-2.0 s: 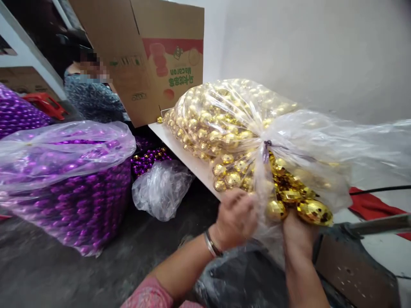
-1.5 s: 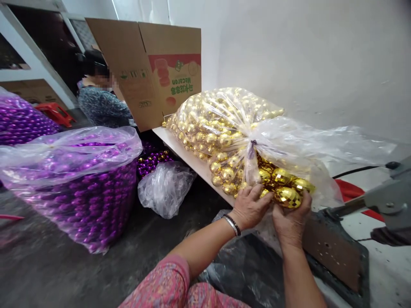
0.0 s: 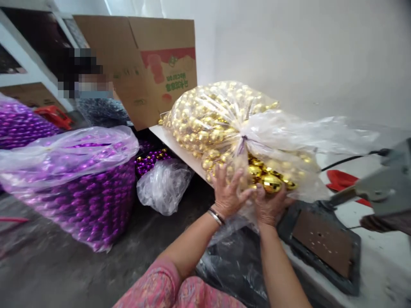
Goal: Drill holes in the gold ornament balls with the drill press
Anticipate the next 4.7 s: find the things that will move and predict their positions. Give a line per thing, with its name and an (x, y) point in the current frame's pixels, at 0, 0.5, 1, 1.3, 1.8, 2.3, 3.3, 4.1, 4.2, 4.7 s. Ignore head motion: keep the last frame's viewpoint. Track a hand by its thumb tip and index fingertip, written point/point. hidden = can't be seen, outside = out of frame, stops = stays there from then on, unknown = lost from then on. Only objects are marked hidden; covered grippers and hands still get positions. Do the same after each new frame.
large clear bag of gold balls: (228, 133) (227, 130) (225, 123) (224, 124) (221, 122) (220, 123) stops
gold faceted ornament ball: hidden hidden hidden hidden (267, 189) (272, 214) outside outside (259, 301) (223, 268)
open clear plastic bag: (234, 265) (234, 265) (234, 265) (234, 265) (234, 265) (234, 265) (280, 298) (277, 294) stops
left hand: (253, 190)/(239, 170) (224, 144)/(208, 133) (228, 136)/(216, 128) (233, 164)/(222, 154) (246, 191)/(243, 173) (247, 208)/(254, 206) (209, 223)/(204, 194) outside/(268, 296) outside/(266, 291) (227, 269)/(229, 256)
right hand: (256, 183)/(279, 181) (246, 171)/(264, 169) (245, 159)/(260, 158) (258, 177)/(268, 177) (257, 191)/(266, 193) (263, 214)/(267, 207) outside outside/(263, 292) outside/(259, 285) (294, 191)/(312, 191)

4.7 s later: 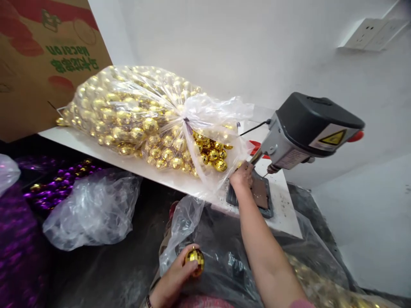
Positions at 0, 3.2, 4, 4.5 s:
large clear bag of gold balls: (151, 118) (156, 113) (160, 116) (160, 116)
gold faceted ornament ball: (195, 262) hidden (211, 202) (244, 226)
left hand: (198, 261)/(198, 246) (204, 182)/(203, 182) (213, 188)/(211, 186) (245, 222)/(237, 213)
right hand: (231, 166)/(241, 161) (215, 165)/(221, 161) (221, 192)/(214, 183) (238, 235)/(245, 216)

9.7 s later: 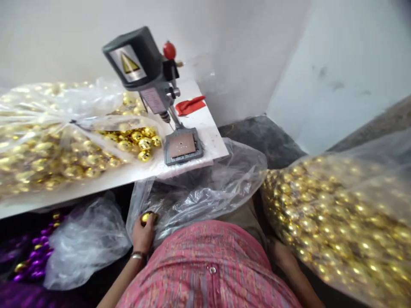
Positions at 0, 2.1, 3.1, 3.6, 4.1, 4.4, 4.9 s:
gold faceted ornament ball: (146, 219) (172, 205) (172, 205) (171, 206) (172, 206) (174, 205) (162, 176)
left hand: (154, 213)/(151, 215) (169, 203)/(171, 203) (169, 203)/(171, 203) (169, 203)/(171, 202) (169, 205)/(172, 200) (170, 204)/(174, 197) (159, 177)/(162, 171)
right hand: (263, 223)/(267, 221) (177, 69)/(184, 73) (174, 61)/(182, 74) (177, 65)/(184, 74) (183, 68)/(184, 70) (185, 69)/(184, 72) unknown

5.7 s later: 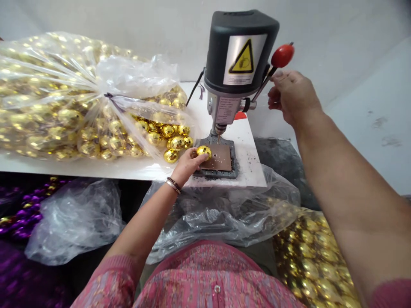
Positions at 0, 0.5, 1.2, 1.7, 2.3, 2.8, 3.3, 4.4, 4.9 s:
gold faceted ornament ball: (204, 153) (209, 149) (214, 150) (215, 152) (219, 152) (219, 153) (219, 152) (220, 152) (213, 156)
drill press lever with red knob: (283, 56) (283, 56) (283, 56) (283, 56) (294, 59) (287, 107) (279, 121) (260, 140) (299, 78)
left hand: (208, 154)/(203, 153) (216, 151)/(211, 150) (219, 156)/(212, 145) (219, 157)/(215, 147) (221, 158)/(216, 147) (221, 159)/(215, 147) (220, 159)/(215, 146) (220, 159)/(215, 147) (216, 164)/(212, 153)
right hand: (273, 74)/(268, 80) (287, 136)/(282, 139) (294, 155)/(288, 161) (331, 44)/(307, 65) (290, 41)/(281, 68) (278, 99)/(277, 108) (274, 118)/(267, 111) (260, 136)/(255, 129) (293, 65)/(272, 64)

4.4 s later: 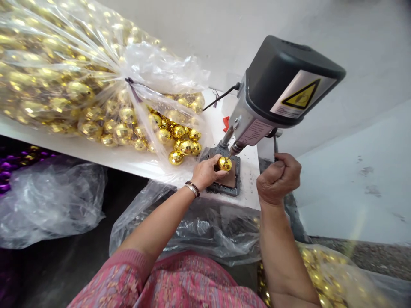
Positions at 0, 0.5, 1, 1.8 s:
gold faceted ornament ball: (225, 164) (218, 166) (210, 186) (202, 209)
drill press lever with red knob: (279, 169) (334, 121) (332, 121) (328, 124)
left hand: (225, 172)/(222, 159) (221, 177)/(219, 164) (211, 201)/(209, 182) (192, 154)/(191, 139)
right hand: (279, 164)/(273, 155) (331, 106)/(309, 99) (334, 107)/(310, 98) (328, 107)/(306, 99)

